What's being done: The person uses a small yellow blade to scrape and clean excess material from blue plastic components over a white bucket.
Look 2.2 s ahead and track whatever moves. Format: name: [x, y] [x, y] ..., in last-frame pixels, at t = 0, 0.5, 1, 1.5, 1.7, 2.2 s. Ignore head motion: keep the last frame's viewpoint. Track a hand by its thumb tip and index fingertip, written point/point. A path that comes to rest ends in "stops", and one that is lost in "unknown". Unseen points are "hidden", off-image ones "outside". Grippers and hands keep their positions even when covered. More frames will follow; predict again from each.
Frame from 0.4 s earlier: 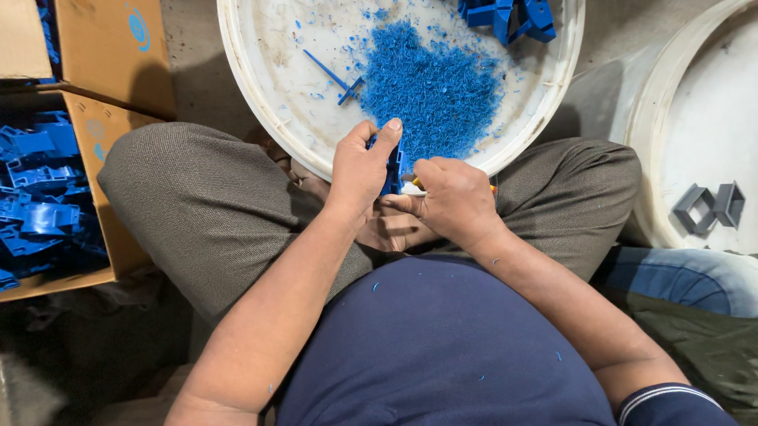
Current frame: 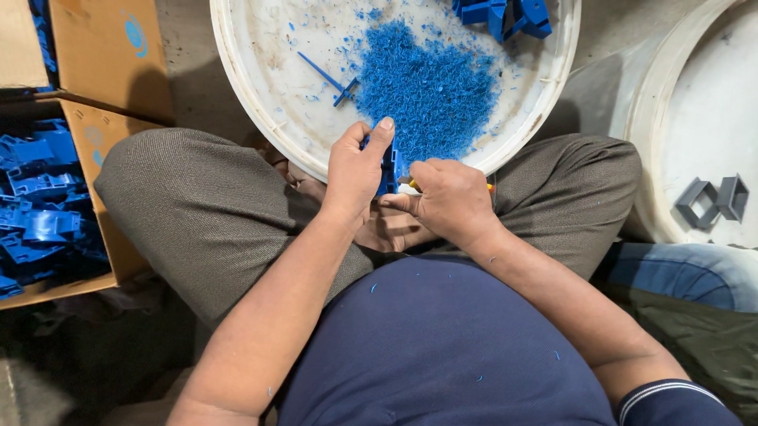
small yellow blade: [416, 183] [420, 173] [419, 179] [425, 154] [412, 147] hidden
left hand: [388, 120]/[382, 150] [364, 116]/[371, 140] [361, 119]/[374, 139] [381, 122]/[384, 146] stops
right hand: [383, 202]/[424, 190] [389, 190]/[419, 184] [392, 180]/[420, 188] [429, 147]/[427, 151] [416, 144]/[427, 146] [414, 185]/[423, 186]

